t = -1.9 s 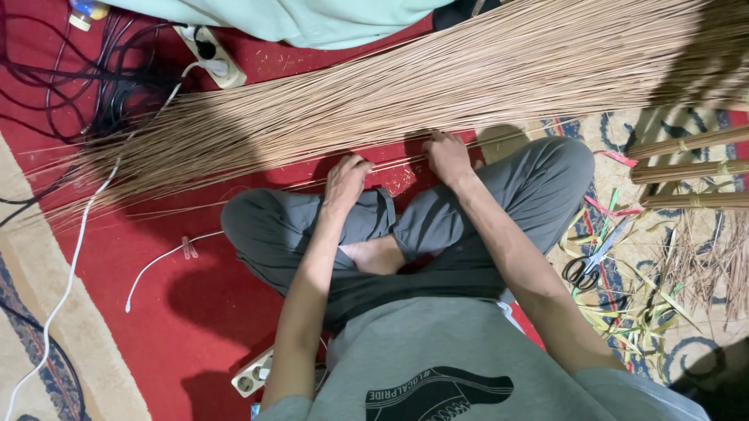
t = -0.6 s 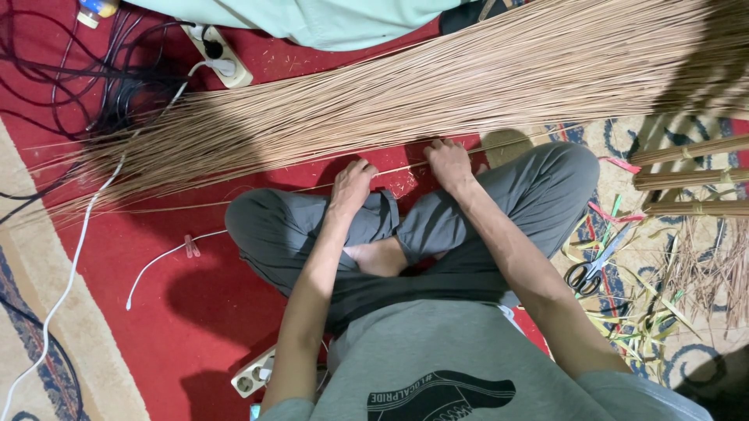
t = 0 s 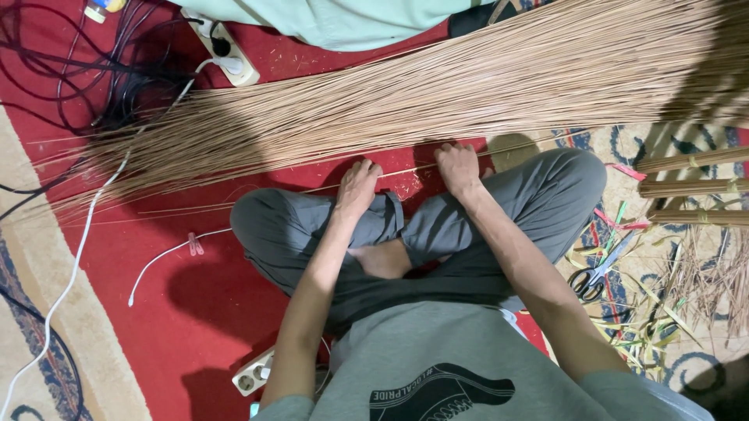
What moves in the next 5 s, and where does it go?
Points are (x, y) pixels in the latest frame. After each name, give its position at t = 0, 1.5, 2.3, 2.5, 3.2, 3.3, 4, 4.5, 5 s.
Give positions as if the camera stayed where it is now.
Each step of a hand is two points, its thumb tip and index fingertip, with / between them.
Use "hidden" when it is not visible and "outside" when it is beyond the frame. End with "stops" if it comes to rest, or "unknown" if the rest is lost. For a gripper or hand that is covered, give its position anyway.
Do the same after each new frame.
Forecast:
left hand: (369, 187)/(377, 176) (352, 113)/(360, 102) (361, 123)/(371, 113) (358, 121)/(367, 111) (351, 113)/(361, 108) (353, 113)/(360, 110) (332, 132)/(336, 128) (331, 133)/(334, 128) (334, 138)/(342, 130)
right hand: (447, 161)/(440, 160) (417, 104)/(411, 100) (416, 110)/(409, 105) (419, 107)/(409, 101) (422, 100)/(414, 100) (424, 100)/(413, 101) (442, 103)/(437, 105) (434, 113)/(422, 111) (422, 112)/(408, 105)

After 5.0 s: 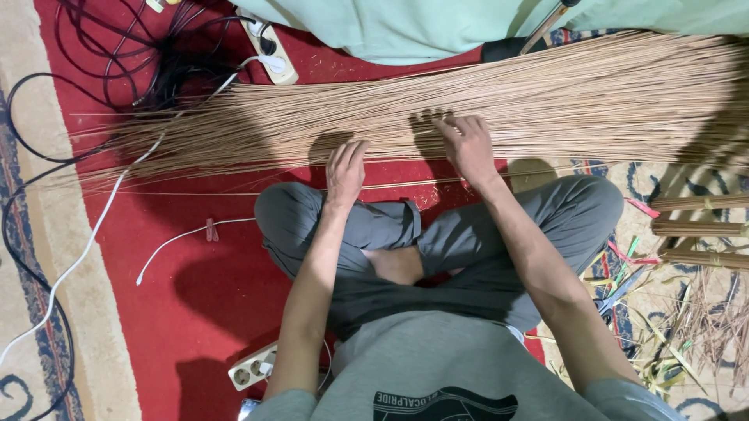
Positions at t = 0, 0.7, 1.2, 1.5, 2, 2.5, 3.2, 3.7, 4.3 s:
left hand: (361, 150)/(369, 142) (358, 147)/(363, 142) (374, 157)/(381, 152) (373, 157)/(381, 153) (366, 154)/(375, 147) (361, 152)/(368, 146) (384, 166)/(388, 163) (381, 168)/(387, 166) (376, 162)/(382, 158)
right hand: (447, 134)/(434, 126) (468, 132)/(455, 122) (418, 156)/(407, 149) (423, 157)/(413, 152) (433, 151)/(421, 146) (441, 146)/(429, 142) (420, 164)/(411, 162) (407, 172)/(402, 172) (418, 162)/(416, 164)

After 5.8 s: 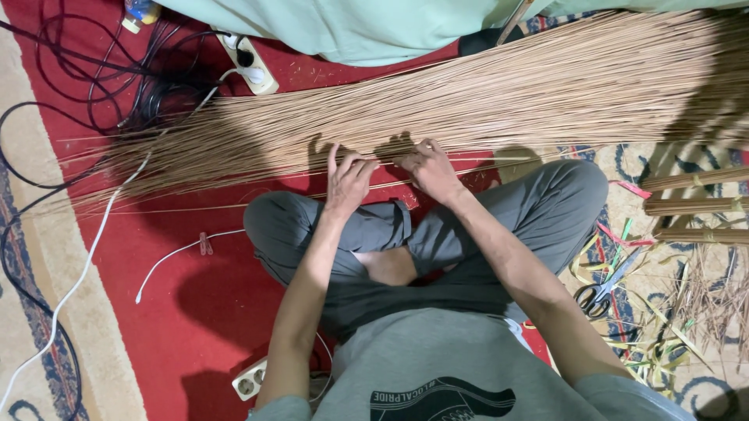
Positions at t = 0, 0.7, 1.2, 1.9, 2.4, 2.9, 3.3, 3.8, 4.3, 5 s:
thin tan stick: (387, 164) (393, 162) (396, 160) (396, 162) (393, 163) (392, 165) (396, 162) (397, 161) (408, 166) hidden
left hand: (376, 165)/(375, 164) (385, 168)/(381, 165) (384, 171)/(378, 162) (373, 168)/(374, 164) (369, 170)/(370, 167) (371, 172)/(374, 169) (365, 172)/(370, 170) (363, 172)/(367, 172) (373, 176)/(378, 170) (373, 185)/(376, 181)
right hand: (408, 170)/(405, 169) (409, 168)/(409, 170) (422, 158)/(415, 157) (423, 164)/(423, 167) (421, 163)/(418, 168) (419, 167)/(412, 166) (436, 157)/(429, 158) (489, 154)/(489, 153) (453, 164)/(442, 162) (462, 166)/(458, 168)

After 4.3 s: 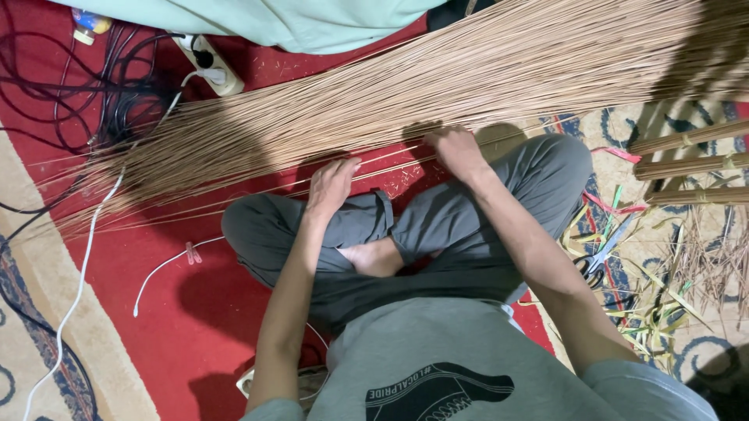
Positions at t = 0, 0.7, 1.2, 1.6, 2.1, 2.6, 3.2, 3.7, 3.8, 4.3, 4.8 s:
left hand: (356, 169)/(360, 162) (358, 177)/(361, 173) (354, 180)/(359, 173) (356, 178)/(358, 174) (360, 170)/(359, 162) (347, 125)/(348, 116) (354, 113)/(357, 102) (349, 105)/(351, 104) (346, 106)/(349, 104) (319, 129)/(322, 123) (333, 158)/(342, 151)
right hand: (438, 147)/(427, 146) (449, 147)/(446, 150) (454, 142)/(448, 143) (445, 151)/(440, 151) (426, 143)/(426, 135) (406, 114)/(403, 109) (399, 101)/(390, 93) (403, 98)/(397, 95) (404, 97)/(393, 93) (432, 99)/(419, 96) (413, 138)/(405, 137)

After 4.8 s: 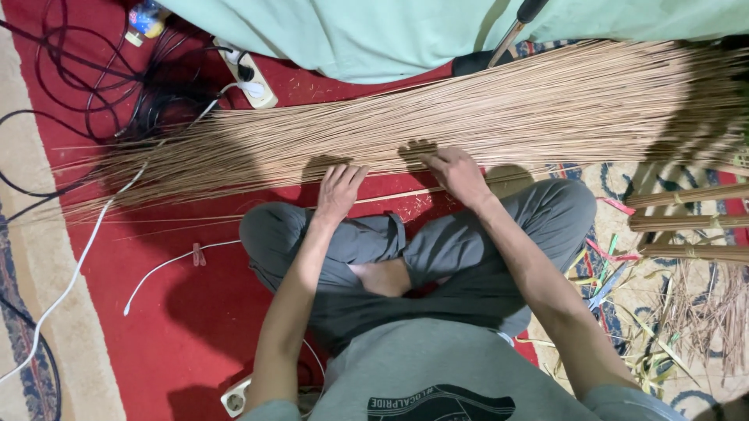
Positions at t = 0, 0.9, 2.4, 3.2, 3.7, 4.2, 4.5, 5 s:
left hand: (357, 175)/(367, 170) (338, 169)/(344, 159) (351, 173)/(358, 166) (362, 177)/(364, 174) (364, 180)/(367, 174) (357, 177)/(362, 174) (360, 180)/(365, 177) (346, 179)/(351, 179)
right hand: (433, 166)/(426, 164) (457, 150)/(448, 147) (406, 168)/(397, 165) (390, 178)/(383, 177) (389, 177)/(384, 180) (385, 175)/(382, 180) (383, 178)/(381, 183) (398, 176)/(395, 179)

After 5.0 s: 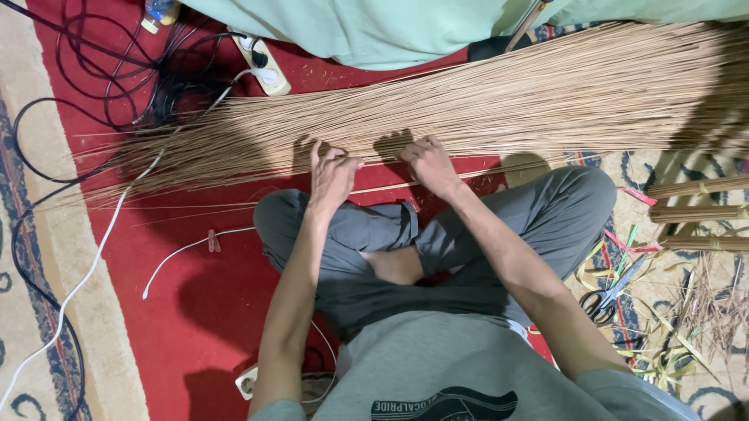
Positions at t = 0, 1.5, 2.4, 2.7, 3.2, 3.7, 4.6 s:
thin tan stick: (384, 163) (391, 155) (403, 152) (414, 163) (409, 170) (417, 174) (414, 177)
left hand: (356, 165)/(361, 165) (376, 162)/(383, 158) (379, 155)/(375, 156) (404, 168)/(406, 167) (399, 177)/(402, 175) stops
right hand: (409, 162)/(405, 165) (408, 158)/(402, 160) (433, 151)/(425, 156) (428, 168)/(426, 166) (421, 176)/(414, 177) (438, 176)/(431, 172) (438, 179)/(429, 175)

